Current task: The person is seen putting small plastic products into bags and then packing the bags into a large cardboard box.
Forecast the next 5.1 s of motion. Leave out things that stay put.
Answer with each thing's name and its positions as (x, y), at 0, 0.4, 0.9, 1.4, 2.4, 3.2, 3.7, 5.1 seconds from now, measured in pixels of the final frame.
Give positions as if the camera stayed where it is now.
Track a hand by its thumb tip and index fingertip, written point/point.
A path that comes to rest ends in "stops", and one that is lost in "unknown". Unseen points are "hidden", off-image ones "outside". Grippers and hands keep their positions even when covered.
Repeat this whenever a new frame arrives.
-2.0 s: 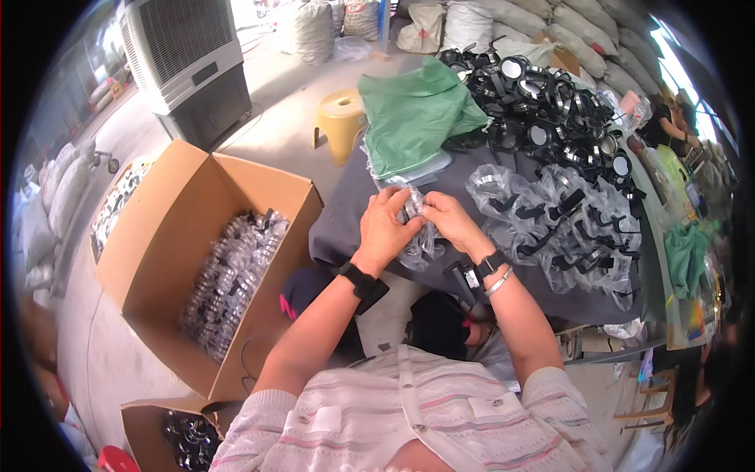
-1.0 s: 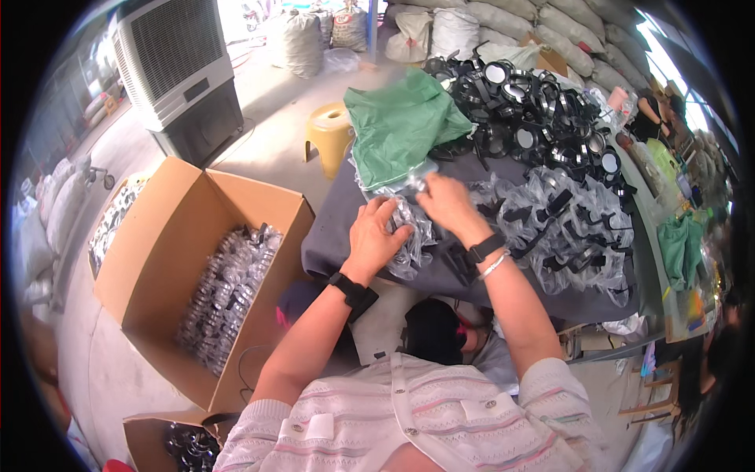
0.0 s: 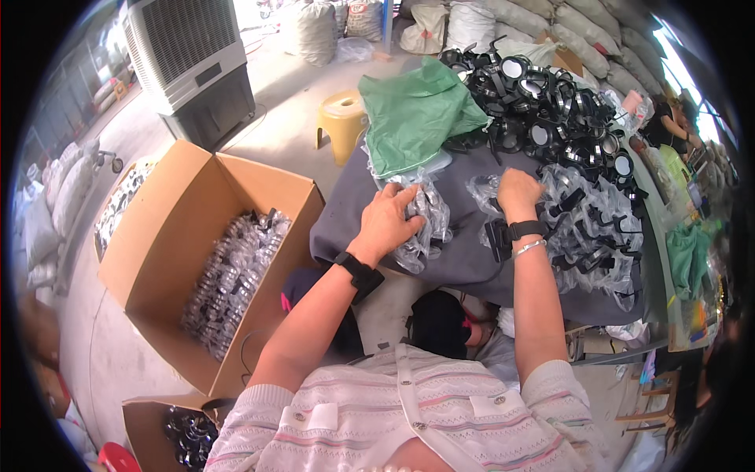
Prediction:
stack of plastic-bagged round parts: (426, 223) (425, 220) (426, 221) (429, 215) (429, 207) (366, 205) (148, 210) (181, 312)
left hand: (419, 220)/(417, 187) (420, 221)/(417, 188) (420, 220)/(417, 187) (422, 221)/(419, 188) (404, 230)/(405, 184) (378, 214)/(374, 169) (163, 213)/(153, 186) (193, 325)/(170, 320)
right hand: (511, 185)/(509, 186) (516, 183)/(516, 181) (470, 193)/(471, 191) (449, 199)/(457, 199) (424, 219)/(417, 202) (392, 205)/(385, 182) (173, 198)/(168, 191) (198, 318)/(192, 315)

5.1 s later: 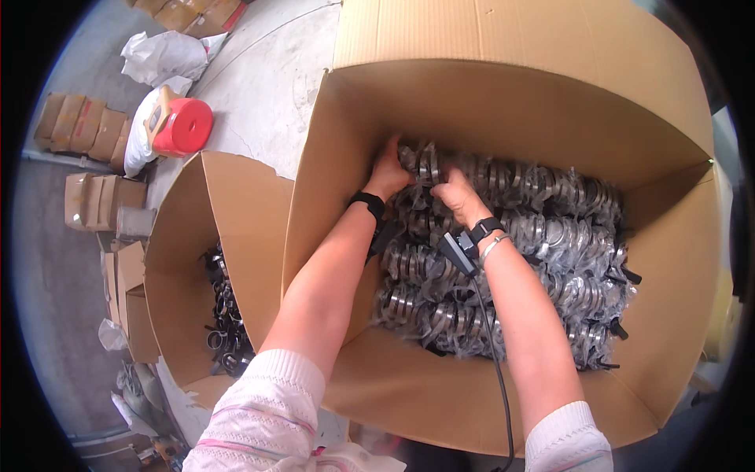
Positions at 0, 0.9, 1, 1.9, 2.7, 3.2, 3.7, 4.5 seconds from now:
stack of plastic-bagged round parts: (422, 165) (425, 166) (426, 165) (420, 169) (416, 191) (416, 191) hidden hidden
left hand: (415, 180)/(399, 132) (413, 176)/(403, 137) (413, 177)/(403, 137) (446, 188)/(453, 168) (598, 461)/(621, 453) outside outside outside
right hand: (431, 191)/(430, 169) (473, 205)/(467, 175) (480, 206)/(473, 177) (540, 263)/(538, 238) outside (479, 469)/(485, 459) outside unknown

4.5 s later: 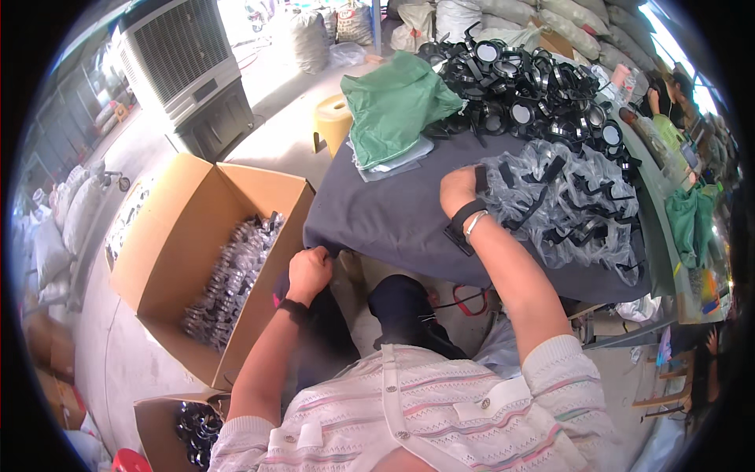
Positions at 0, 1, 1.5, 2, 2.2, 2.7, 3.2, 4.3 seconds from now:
stack of plastic-bagged round parts: (481, 181) (424, 218) (423, 216) (415, 214) (411, 214) (411, 216) (413, 213) (418, 207)
left hand: (328, 259)/(325, 257) (427, 217)/(417, 189) (425, 213)/(415, 186) (420, 210)/(404, 178) (415, 208)/(399, 178) (414, 210)/(402, 176) (414, 206)/(404, 178) (414, 207)/(410, 176)
right hand: (455, 182)/(460, 172) (478, 157)/(484, 147) (492, 155)/(492, 155) (408, 190)/(405, 199) (436, 178)/(440, 180) (430, 181)/(436, 181) (449, 209)/(456, 202) (498, 197)/(497, 199)

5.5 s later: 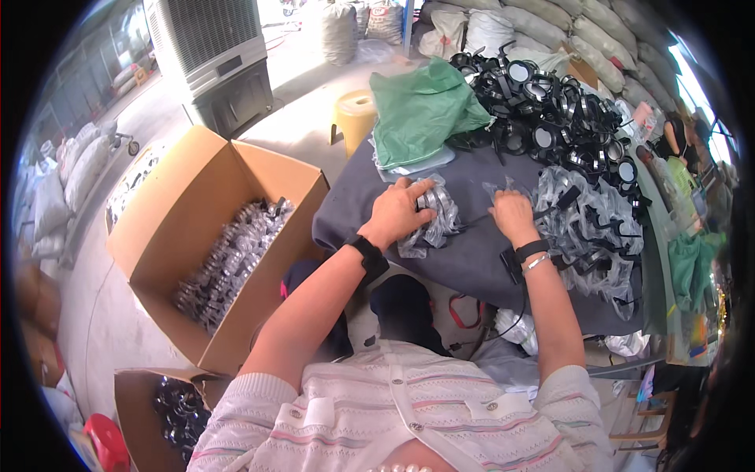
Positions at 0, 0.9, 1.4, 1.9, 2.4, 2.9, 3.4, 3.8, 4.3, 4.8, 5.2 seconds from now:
stack of plastic-bagged round parts: (438, 214) (439, 210) (446, 203) (288, 152) (164, 210) (191, 247) (197, 259) (200, 262) (196, 264) (198, 263) (196, 251)
left hand: (431, 215)/(431, 182) (430, 218)/(429, 182) (436, 218)/(435, 182) (288, 167)/(274, 131) (173, 223)/(162, 210) (201, 267)/(192, 252) (207, 279)/(198, 265) (209, 286)/(192, 270) (203, 288)/(185, 278) (206, 287)/(191, 278) (196, 296)/(181, 288)
right hand: (494, 205)/(499, 201) (452, 207)/(448, 208) (455, 211)/(445, 201) (300, 149)/(287, 139) (174, 215)/(172, 212) (206, 259)/(205, 254) (210, 272)/(205, 266) (223, 264)/(222, 263) (225, 274)/(218, 268) (226, 271)/(218, 262) (199, 238)/(197, 237)

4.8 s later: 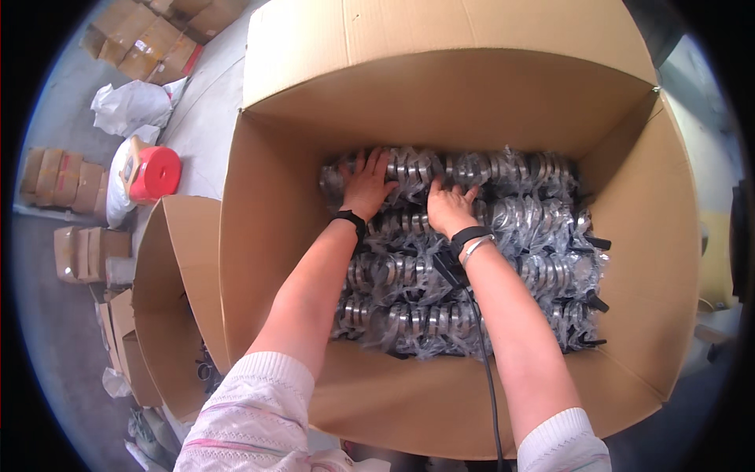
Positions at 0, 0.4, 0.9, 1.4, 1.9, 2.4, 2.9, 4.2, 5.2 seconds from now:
left hand: (394, 184)/(384, 151) (369, 176)/(360, 144) (553, 203)/(545, 171) unknown
right hand: (440, 204)/(444, 175) (453, 157)/(452, 147) unknown

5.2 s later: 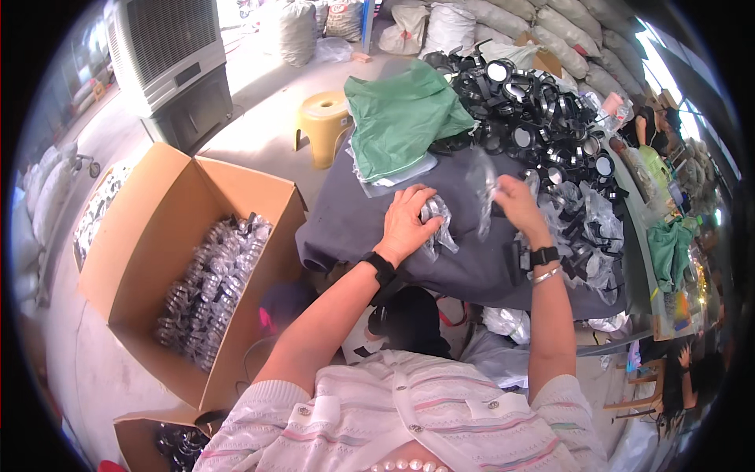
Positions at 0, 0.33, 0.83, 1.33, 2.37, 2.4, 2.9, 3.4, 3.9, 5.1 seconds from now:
stack of plastic-bagged round parts: (438, 223) (437, 221) (444, 220) (442, 219) (449, 220) (449, 219) (451, 220) (447, 218) (447, 215) (436, 204)
left hand: (438, 220)/(434, 192) (441, 222)/(439, 189) (443, 220)/(440, 191) (444, 220)/(439, 190) (440, 220)/(448, 188) (440, 220)/(448, 188) (442, 221)/(451, 190) (440, 220)/(447, 189) (443, 222)/(449, 189) (428, 213)/(429, 179)
right hand: (494, 194)/(497, 195) (446, 223)/(449, 221) (527, 180)/(539, 176) (476, 186)/(482, 177) (529, 258)/(546, 253) (529, 263)/(547, 257) (505, 270)/(529, 256) (489, 184)/(498, 187) (460, 213)/(452, 204) (444, 200)/(433, 189)

